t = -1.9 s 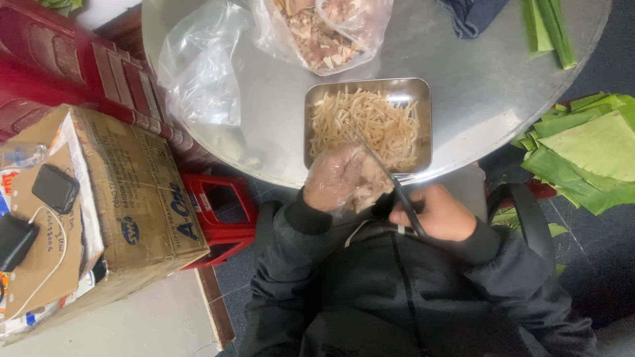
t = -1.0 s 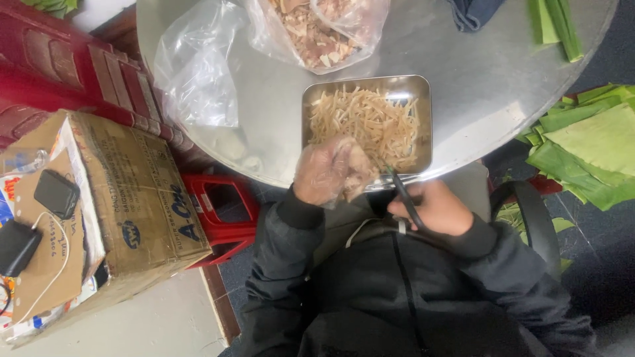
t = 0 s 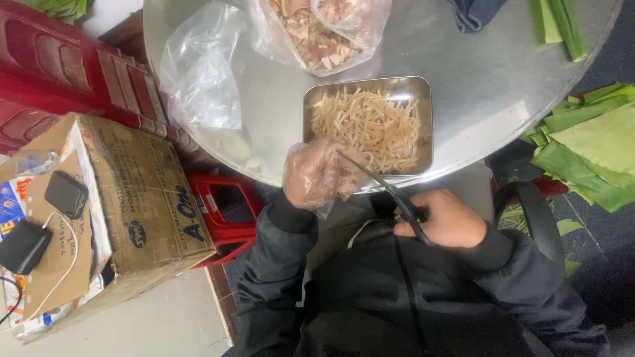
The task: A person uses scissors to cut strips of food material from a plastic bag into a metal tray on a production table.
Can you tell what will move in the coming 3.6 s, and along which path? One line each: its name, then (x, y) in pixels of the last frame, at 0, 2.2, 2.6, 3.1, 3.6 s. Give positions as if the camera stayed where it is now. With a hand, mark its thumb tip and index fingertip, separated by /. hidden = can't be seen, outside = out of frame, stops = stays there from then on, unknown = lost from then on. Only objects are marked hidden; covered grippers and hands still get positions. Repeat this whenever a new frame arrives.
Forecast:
black and green scissors: (393, 191) (495, 215) (504, 186) (498, 157) (499, 158)
piece of pork skin: (346, 172) (423, 164) (473, 125) (465, 86) (465, 81)
left hand: (348, 146)/(346, 165) (379, 146)/(423, 147) (441, 120)/(439, 132) (481, 71)/(459, 77) (473, 66)/(457, 69)
right hand: (386, 227)/(408, 227) (478, 257)/(526, 263) (483, 222)/(513, 240) (478, 176)/(496, 208) (480, 183)/(502, 210)

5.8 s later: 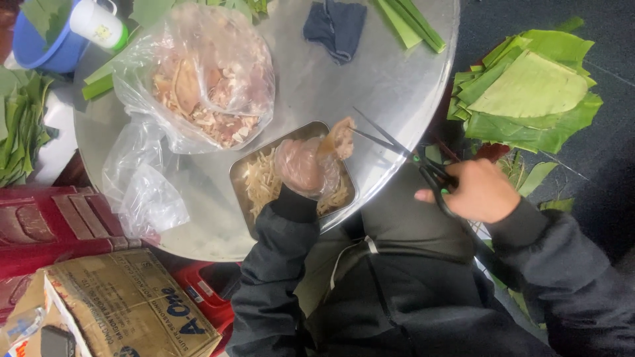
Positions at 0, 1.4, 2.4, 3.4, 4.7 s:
black and green scissors: (416, 159) (409, 154) (393, 147) stops
piece of pork skin: (339, 139) (340, 135) (351, 140) (347, 143) (345, 151)
left hand: (324, 145)/(319, 142) (324, 142)/(327, 138) (334, 140)/(339, 135) (335, 134)/(346, 137) (327, 134)/(330, 146)
right hand: (417, 196)/(439, 185) (404, 183)/(436, 192) (384, 175)/(414, 189) (385, 180)/(418, 184) (387, 185)/(426, 181)

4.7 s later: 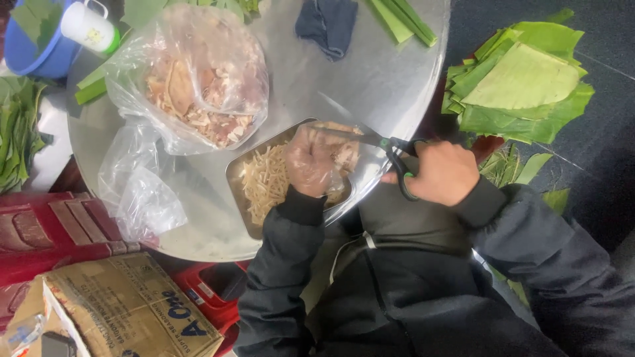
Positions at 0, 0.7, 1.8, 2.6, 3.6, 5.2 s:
black and green scissors: (384, 144) (389, 144) (398, 143) (379, 143) (379, 143) (416, 157)
left hand: (322, 129)/(325, 141) (320, 137)/(324, 130) (331, 143)/(315, 132) (341, 144)/(332, 137) (325, 151)/(332, 148) (315, 142)/(333, 139)
right hand: (382, 179)/(422, 174) (381, 185)/(403, 179) (387, 182)/(420, 182) (367, 194)/(404, 183) (376, 183)/(420, 165) (426, 186)/(472, 180)

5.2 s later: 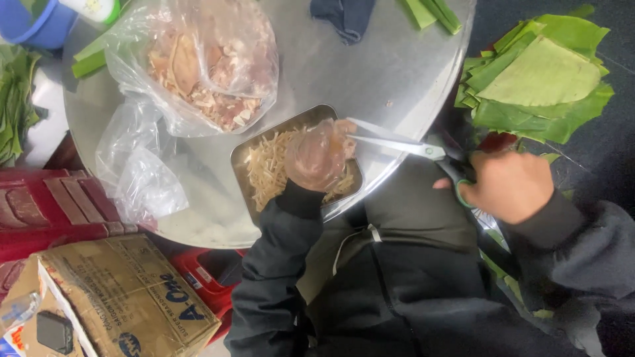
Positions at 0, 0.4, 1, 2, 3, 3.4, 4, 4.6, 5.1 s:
black and green scissors: (432, 152) (427, 162) (424, 163) (435, 159) (426, 144) (376, 170) (357, 190) (342, 207) (338, 208)
piece of pork skin: (340, 140) (337, 141) (336, 141) (323, 139) (314, 124) (316, 166) (285, 187) (274, 200) (255, 219)
left hand: (326, 131)/(345, 129) (310, 135)/(318, 138) (327, 129)/(345, 121) (325, 143)/(323, 133) (310, 120)/(313, 126) (302, 158)/(289, 145) (272, 175)/(275, 176) (248, 186)/(260, 202) (235, 194)/(255, 208)
right hand: (440, 183)/(488, 178) (441, 190)/(479, 195) (434, 191)/(468, 185) (481, 183)/(487, 197) (424, 181)/(450, 175) (371, 207)/(386, 196) (362, 230)/(384, 224) (352, 245)/(367, 238) (350, 241)/(356, 233)

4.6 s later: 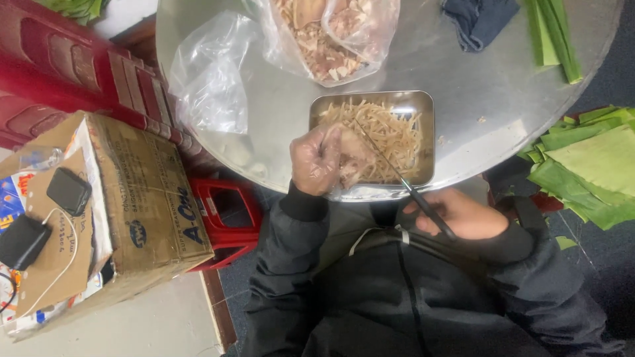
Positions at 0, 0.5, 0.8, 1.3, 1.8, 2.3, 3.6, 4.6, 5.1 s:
black and green scissors: (410, 189) (404, 188) (444, 174) (507, 164) (407, 206) (397, 196) (395, 194) (395, 195) (393, 189)
piece of pork skin: (352, 155) (348, 158) (342, 156) (364, 150) (367, 168) (360, 170) (355, 172) (354, 170) (367, 177)
left hand: (337, 131)/(336, 152) (347, 126)/(349, 149) (337, 123)/(345, 149) (352, 133)/(366, 136) (356, 142)/(360, 150) (351, 148)/(348, 163) (351, 142)/(363, 153) (339, 140)/(343, 155) (356, 145)/(354, 165)
right hand: (409, 225)/(417, 227) (407, 221)/(406, 220) (474, 206)/(424, 213) (483, 197)/(488, 196) (401, 240)/(412, 239) (393, 237)/(405, 233) (391, 234)/(405, 231) (391, 227)/(414, 241) (381, 219)/(393, 224)

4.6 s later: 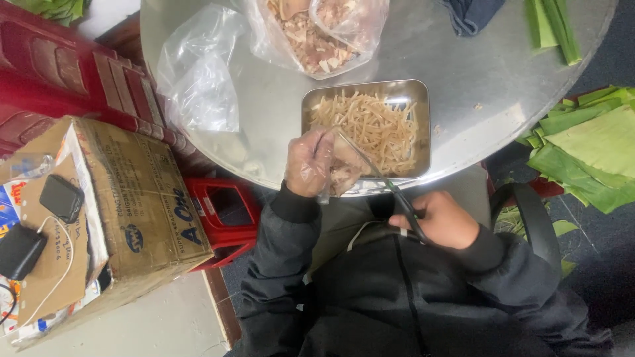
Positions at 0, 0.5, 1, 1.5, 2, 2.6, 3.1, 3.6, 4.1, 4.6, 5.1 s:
black and green scissors: (391, 186) (389, 181) (388, 181) (406, 186) (392, 192) (394, 191) (391, 190) (392, 186) (385, 180) (372, 176) (388, 186)
piece of pork skin: (347, 163) (361, 170) (358, 167) (351, 166) (351, 173) (349, 173) (346, 173) (359, 182) (361, 182) (348, 177) (322, 174)
left hand: (330, 133)/(336, 148) (348, 137)/(348, 157) (344, 133)/(344, 153) (343, 142)/(348, 153) (336, 146)/(343, 164) (332, 144)/(344, 157) (326, 142)/(333, 161) (342, 148)/(342, 172) (350, 145)/(350, 171) (339, 138)/(341, 162) (303, 146)/(322, 164)
right hand: (388, 219)/(412, 232) (378, 212)/(391, 216) (378, 210)/(401, 225) (400, 226)/(407, 218) (389, 232)/(405, 225) (387, 222)/(415, 229) (386, 223)/(416, 233) (381, 221)/(408, 227) (378, 214)/(396, 216) (368, 211)/(394, 223) (388, 228)/(394, 218)

